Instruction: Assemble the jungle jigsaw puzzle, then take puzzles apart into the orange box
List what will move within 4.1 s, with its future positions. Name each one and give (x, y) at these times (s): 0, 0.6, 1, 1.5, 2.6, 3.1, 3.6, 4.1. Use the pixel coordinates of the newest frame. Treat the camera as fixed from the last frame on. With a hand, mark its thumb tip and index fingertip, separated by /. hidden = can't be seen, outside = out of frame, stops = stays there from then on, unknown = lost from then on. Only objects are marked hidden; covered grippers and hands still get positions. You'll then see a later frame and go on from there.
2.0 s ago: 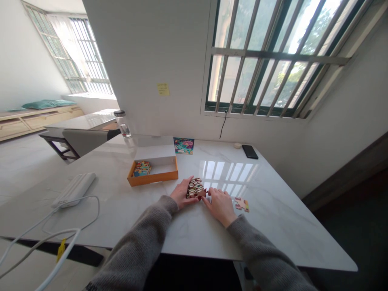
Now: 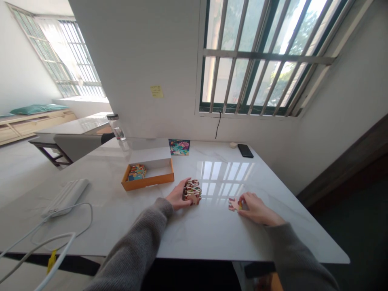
stack of puzzle pieces: (192, 191) (191, 191) (192, 194) (192, 194) (208, 180) (196, 188) (191, 192) (192, 191)
yellow and pink puzzle piece: (236, 205) (201, 196) hidden hidden hidden hidden hidden hidden
orange box with white lid: (149, 174) (149, 174) (149, 174) (149, 174) (176, 192) (192, 196) stops
left hand: (192, 201)/(193, 178) (193, 204)/(192, 177) (191, 206)/(193, 178) (192, 207)/(190, 178) (182, 201)/(191, 196) (178, 191)/(182, 183) (173, 192)/(178, 185) (173, 192)/(178, 185)
right hand: (240, 210)/(241, 204) (201, 202)/(201, 199) (197, 206)/(195, 181) (194, 206)/(192, 180) (211, 186)/(212, 165) (198, 197)/(192, 175) (194, 205)/(188, 183) (194, 200)/(192, 178)

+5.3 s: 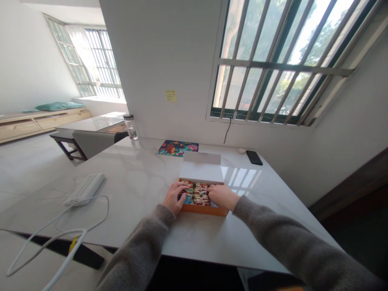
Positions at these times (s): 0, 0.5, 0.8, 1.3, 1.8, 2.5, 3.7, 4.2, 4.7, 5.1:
stack of puzzle pieces: (201, 195) (233, 175) stops
orange box with white lid: (203, 198) (203, 198) (203, 198) (203, 198) (204, 198) (204, 197) (235, 179) stops
left hand: (184, 193)/(189, 189) (184, 193)/(189, 188) (185, 193)/(190, 189) (187, 197)/(193, 195) (191, 202)/(196, 201) (188, 195)/(193, 188) (192, 204)/(195, 203) (175, 181)/(177, 176) (160, 161)/(158, 156) (160, 154)/(157, 151)
right hand: (212, 198)/(212, 200) (211, 200)/(216, 208) (207, 207)/(210, 213) (209, 208)/(215, 213) (205, 209)/(197, 205) (206, 211)/(196, 204) (239, 187)/(234, 183) (206, 188)/(201, 183) (193, 168)/(198, 161) (194, 160)/(197, 156)

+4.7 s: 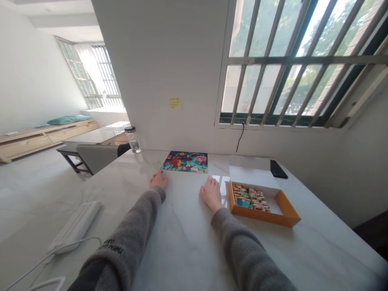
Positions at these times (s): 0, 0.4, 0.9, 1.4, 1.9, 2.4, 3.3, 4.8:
orange box with white lid: (262, 204) (262, 204) (262, 204) (262, 204) (262, 204) (260, 202) (251, 185) (223, 183)
assembled jungle jigsaw puzzle: (186, 162) (186, 161) (186, 168) (184, 189) (185, 215) (188, 211) (195, 226) (227, 244)
dark blue corner puzzle piece: hidden hidden hidden hidden (161, 192) (162, 189) (168, 197) (193, 207)
left hand: (166, 178)/(163, 172) (165, 170)/(162, 166) (162, 176)/(160, 173) (151, 198)/(148, 196) (142, 218)/(142, 212) (161, 219)/(161, 207) (163, 239)/(165, 223) (190, 223)/(192, 215)
right hand: (204, 187)/(210, 177) (204, 176)/(208, 170) (205, 181)/(208, 175) (213, 210)/(211, 200) (236, 256)/(225, 239) (250, 223)/(245, 205) (244, 199)/(239, 188) (251, 214)/(245, 207)

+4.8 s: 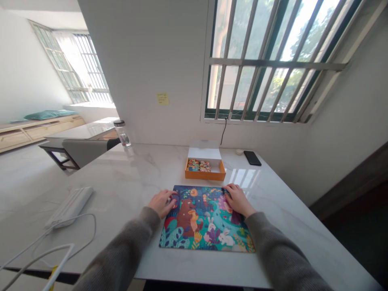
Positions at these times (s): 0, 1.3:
left hand: (174, 201)/(177, 196) (179, 184)/(176, 186)

